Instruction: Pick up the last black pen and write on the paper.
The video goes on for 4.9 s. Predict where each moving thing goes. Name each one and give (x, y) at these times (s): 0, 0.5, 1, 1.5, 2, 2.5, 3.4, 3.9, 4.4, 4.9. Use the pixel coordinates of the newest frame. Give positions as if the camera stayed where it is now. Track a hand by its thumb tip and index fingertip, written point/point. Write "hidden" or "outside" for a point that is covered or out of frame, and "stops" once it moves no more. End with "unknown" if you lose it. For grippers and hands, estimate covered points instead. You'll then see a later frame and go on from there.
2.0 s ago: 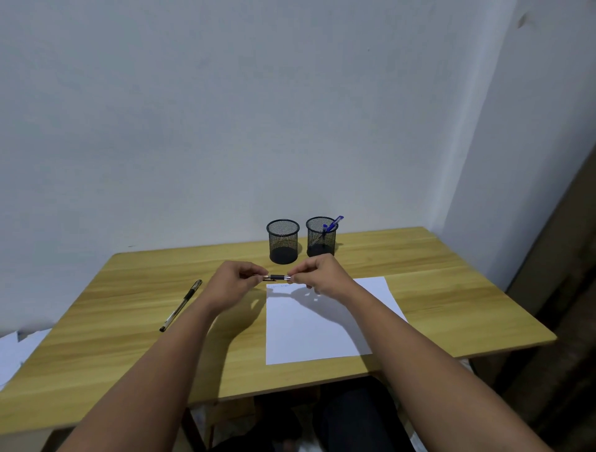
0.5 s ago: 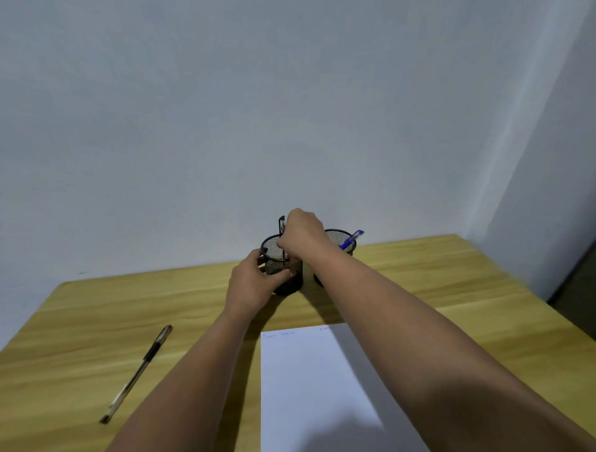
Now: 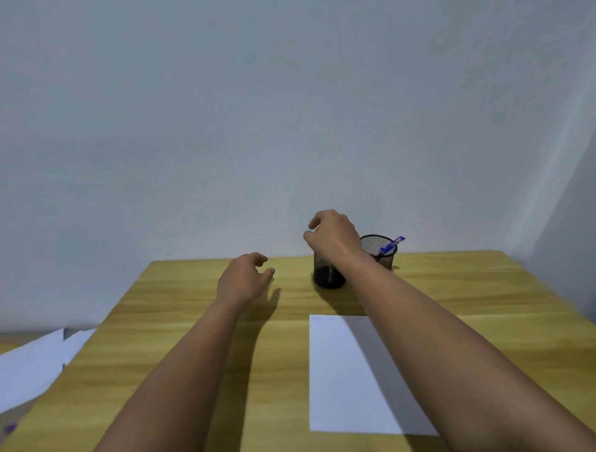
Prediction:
black pen with clear barrel: (217, 332) (219, 333) (233, 320) (286, 269) (344, 224) (342, 204) (436, 212) (430, 281) (401, 305) (404, 308)
clear pen cap with black clip: (232, 308) (231, 309) (227, 310) (259, 282) (321, 248) (321, 235) (257, 288) (257, 302) (257, 316) (257, 316)
left hand: (273, 268)/(266, 259) (206, 313)/(214, 319) (215, 307)/(221, 301) (260, 288)/(262, 287) (321, 251)/(319, 265) (325, 235)/(330, 245) (254, 287)/(253, 294) (269, 306)/(265, 300) (328, 352)/(315, 309) (324, 351)/(315, 311)
right hand: (311, 234)/(311, 228) (230, 322)/(243, 323) (232, 326)/(244, 317) (294, 263)/(297, 264) (335, 220)/(328, 234) (334, 197)/(326, 215) (417, 208)/(412, 221) (406, 279)/(405, 285) (372, 295)/(383, 313) (381, 302)/(392, 322)

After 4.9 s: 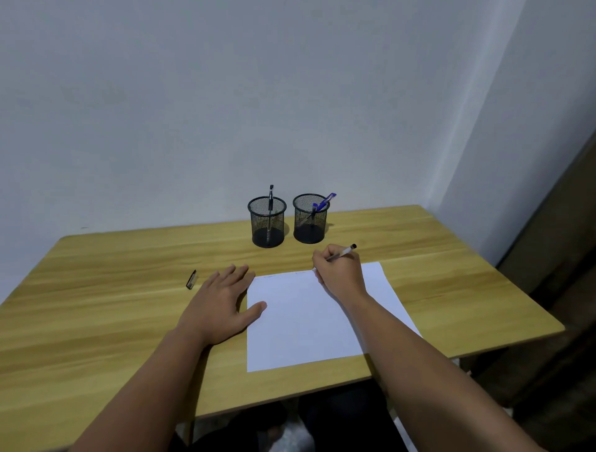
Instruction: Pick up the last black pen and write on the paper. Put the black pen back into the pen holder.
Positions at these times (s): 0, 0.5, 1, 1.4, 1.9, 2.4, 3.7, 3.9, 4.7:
black pen with clear barrel: (334, 257) (330, 259) (331, 257) (333, 257) (333, 258) (335, 257) (349, 248) (349, 231) (261, 261)
clear pen cap with black clip: (192, 280) (192, 280) (192, 280) (192, 280) (192, 280) (192, 280) (192, 280) (196, 276) (213, 260)
left hand: (261, 303)/(252, 269) (261, 303)/(254, 271) (261, 303)/(254, 270) (261, 304)/(254, 271) (261, 304)/(254, 271) (261, 304)/(254, 271) (261, 304)/(253, 271) (244, 282)/(234, 255) (211, 265)/(217, 264)
right hand: (315, 255)/(325, 272) (309, 257)/(319, 273) (312, 259)/(321, 272) (314, 257)/(323, 273) (318, 260)/(325, 273) (322, 258)/(331, 272) (326, 243)/(333, 257) (326, 216)/(334, 234) (265, 264)/(262, 260)

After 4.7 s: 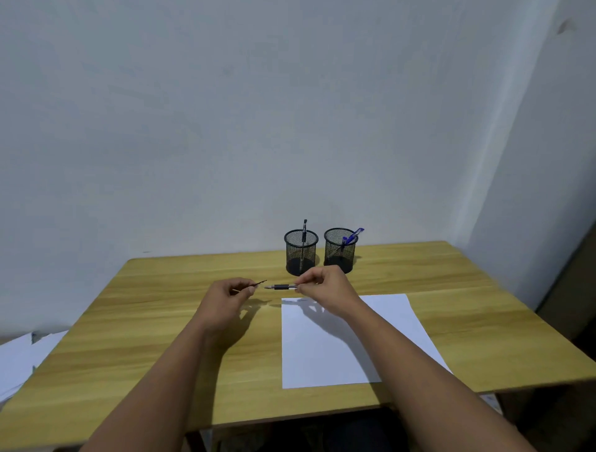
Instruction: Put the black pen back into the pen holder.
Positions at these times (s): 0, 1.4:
black pen with clear barrel: (296, 287) (294, 228)
clear pen cap with black clip: (255, 284) (293, 211)
left hand: (253, 289)/(258, 288) (309, 258)/(297, 245)
right hand: (299, 290)/(296, 287) (296, 233)/(296, 228)

